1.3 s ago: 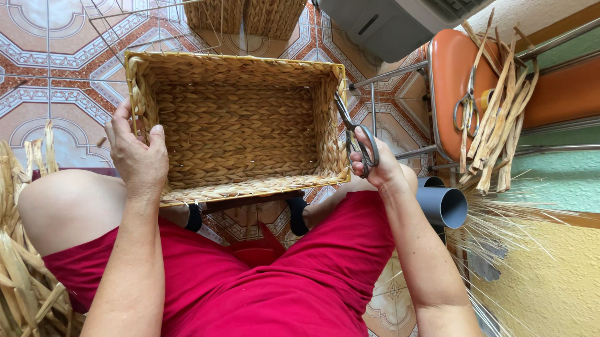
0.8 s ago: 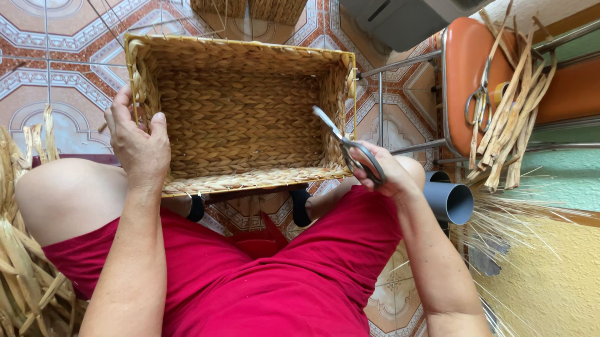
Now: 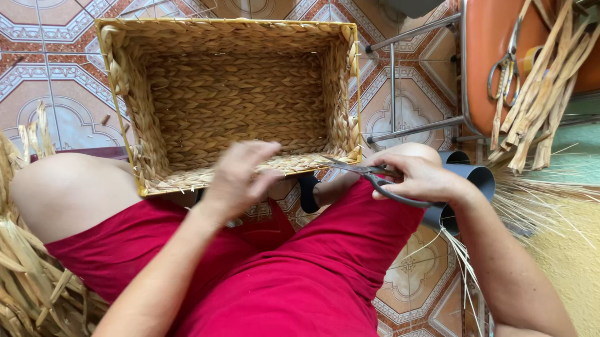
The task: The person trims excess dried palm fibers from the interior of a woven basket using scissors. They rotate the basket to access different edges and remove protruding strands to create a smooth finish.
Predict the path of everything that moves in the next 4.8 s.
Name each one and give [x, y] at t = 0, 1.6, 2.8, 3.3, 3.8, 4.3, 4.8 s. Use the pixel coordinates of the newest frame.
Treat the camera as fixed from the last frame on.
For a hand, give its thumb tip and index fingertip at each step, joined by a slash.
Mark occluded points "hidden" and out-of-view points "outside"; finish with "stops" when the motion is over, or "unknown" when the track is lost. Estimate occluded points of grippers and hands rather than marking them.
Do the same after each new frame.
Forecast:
rectangular woven basket: [234, 105] [240, 106] hidden [235, 73] [227, 98] [234, 99] [216, 108]
gray-handled scissors: [375, 176] [325, 120] hidden hidden hidden [493, 104] [485, 75]
left hand: [274, 170]/[274, 146] [282, 169]/[286, 155] unknown
right hand: [373, 196]/[366, 170] [320, 126]/[315, 114] unknown

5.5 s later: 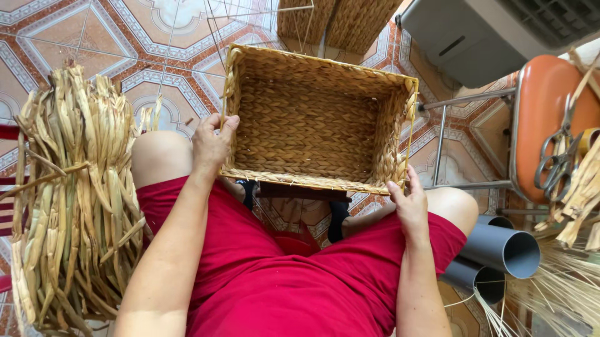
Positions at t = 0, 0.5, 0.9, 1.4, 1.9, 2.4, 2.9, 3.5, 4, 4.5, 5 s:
rectangular woven basket: [317, 122] [314, 122] [304, 135] [336, 157] [383, 150] [328, 131] [310, 129] [313, 144] stops
long dried fiber strand: hidden hidden hidden hidden hidden hidden [577, 159] outside [523, 111] [479, 153] [420, 212]
left hand: [234, 121]/[231, 125] [227, 141]/[239, 145] [268, 172]/[278, 168] [335, 238]/[345, 210] [302, 243]/[302, 203] [245, 227]/[259, 207] [231, 216]/[240, 197] [239, 218]/[246, 200] [327, 246]/[345, 220] [355, 265]/[355, 240] [335, 261]/[314, 231]
right hand: [390, 184]/[405, 165] [431, 154]/[445, 137] [360, 194]/[382, 169] [398, 180]/[403, 148] [393, 178]/[389, 153] [556, 188]/[569, 186] [518, 187]/[525, 190] [571, 184]/[573, 182] [423, 198]/[427, 189] [362, 234]/[351, 235] [337, 249]/[352, 240]

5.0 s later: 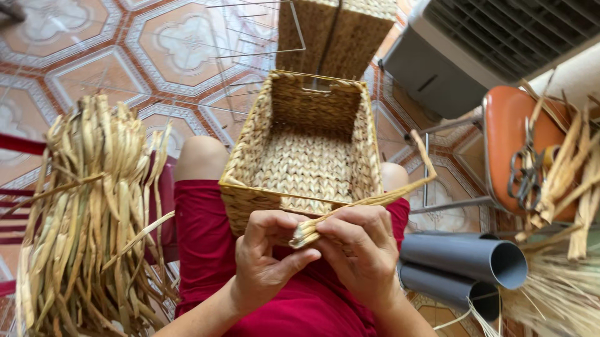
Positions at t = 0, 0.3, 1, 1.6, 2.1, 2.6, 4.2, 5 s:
long dried fiber strand: [380, 198] [371, 233] [323, 252] [327, 266] [311, 236] [328, 224] [233, 226] [269, 245]
left hand: [315, 251]/[294, 223] [296, 249]/[287, 234] [302, 231]/[299, 228] [299, 230]/[297, 226] [302, 228]/[299, 225] [204, 210]/[210, 209] [180, 119]/[186, 94] unknown
right hand: [313, 235]/[322, 222] [307, 242]/[311, 232] [312, 226]/[314, 217] [323, 218]/[321, 216] [310, 223]/[313, 221] [427, 210]/[422, 203] outside/[599, 150] [514, 171]/[527, 176]

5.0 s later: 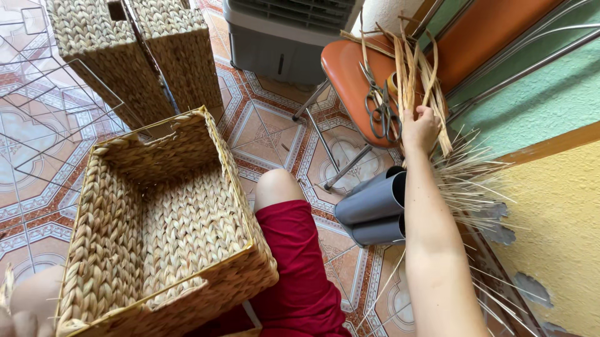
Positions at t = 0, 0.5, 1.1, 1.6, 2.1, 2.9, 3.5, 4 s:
long dried fiber strand: outside [224, 324] outside outside outside outside outside outside
wide dried fiber strand: [412, 89] [413, 78] [341, 117] [241, 270] [255, 264] [175, 312] [210, 324] [180, 299]
right hand: [405, 110]/[418, 108] [425, 107]/[424, 102] [327, 223]/[332, 203] [190, 317]/[172, 311] [184, 302]/[174, 299] [190, 309]/[188, 307] [194, 308]/[186, 290] [199, 281]/[198, 280]

